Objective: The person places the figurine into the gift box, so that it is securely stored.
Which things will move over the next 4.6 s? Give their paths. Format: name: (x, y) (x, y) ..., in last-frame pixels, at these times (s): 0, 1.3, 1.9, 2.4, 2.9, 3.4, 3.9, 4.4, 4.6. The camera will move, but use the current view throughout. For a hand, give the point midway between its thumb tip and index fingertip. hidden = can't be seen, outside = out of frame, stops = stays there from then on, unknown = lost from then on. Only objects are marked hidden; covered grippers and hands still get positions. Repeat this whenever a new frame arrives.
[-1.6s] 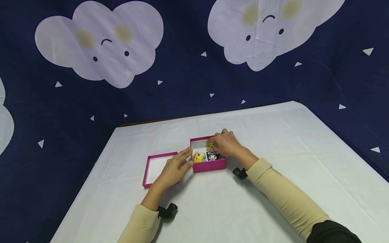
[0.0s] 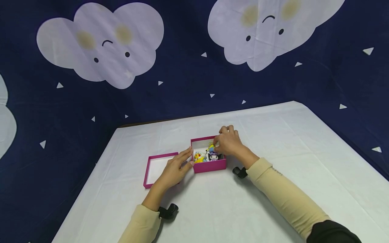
right hand: (215, 147) (209, 147) (212, 144) (219, 137) (227, 137) (227, 143) (231, 147) (236, 149) (236, 149)

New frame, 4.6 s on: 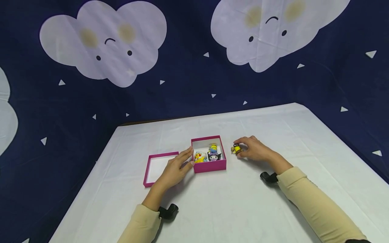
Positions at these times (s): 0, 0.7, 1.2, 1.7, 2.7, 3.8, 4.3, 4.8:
yellow minion figurine with black top: (237, 148) (237, 147) (236, 142) (235, 137) (212, 139) (202, 144) stops
right hand: (237, 150) (238, 147) (237, 142) (235, 136) (212, 140) (201, 144) stops

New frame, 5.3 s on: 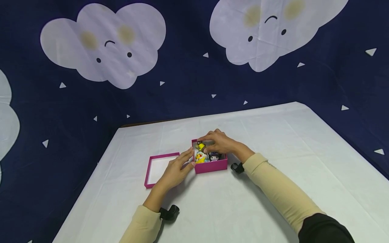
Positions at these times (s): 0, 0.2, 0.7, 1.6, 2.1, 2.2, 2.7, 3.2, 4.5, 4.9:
right hand: (201, 146) (201, 147) (201, 147) (207, 138) (197, 149) (193, 153) (176, 167) (173, 173) (178, 172) (178, 173)

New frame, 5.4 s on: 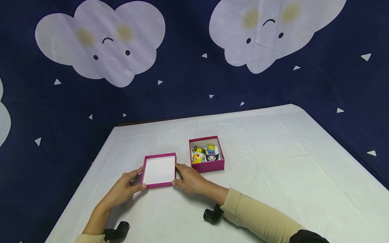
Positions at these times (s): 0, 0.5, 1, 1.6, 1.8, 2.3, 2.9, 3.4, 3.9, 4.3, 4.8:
pink gift box lid: (159, 171) (155, 169) (156, 163) (170, 151) (176, 147) (181, 144) (184, 140) (190, 138) (193, 140) (196, 142) (199, 141)
left hand: (145, 177) (141, 176) (142, 170) (155, 158) (160, 155) (167, 151) (169, 146) (174, 146) (177, 147) (180, 149) (184, 150)
right hand: (174, 173) (172, 172) (174, 167) (189, 156) (194, 152) (198, 149) (204, 143) (208, 141) (212, 138) (215, 140) (216, 145)

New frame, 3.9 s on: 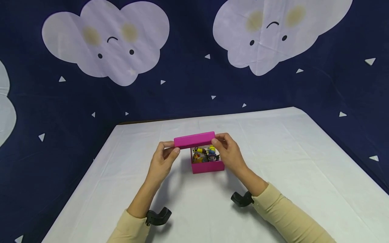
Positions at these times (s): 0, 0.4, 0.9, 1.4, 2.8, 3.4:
pink gift box lid: (194, 140) (197, 142) (200, 141) (204, 144) (207, 149) (207, 151)
left hand: (178, 147) (181, 148) (185, 149) (189, 153) (193, 157) (193, 159)
right hand: (214, 139) (215, 141) (217, 145) (220, 150) (224, 156) (223, 156)

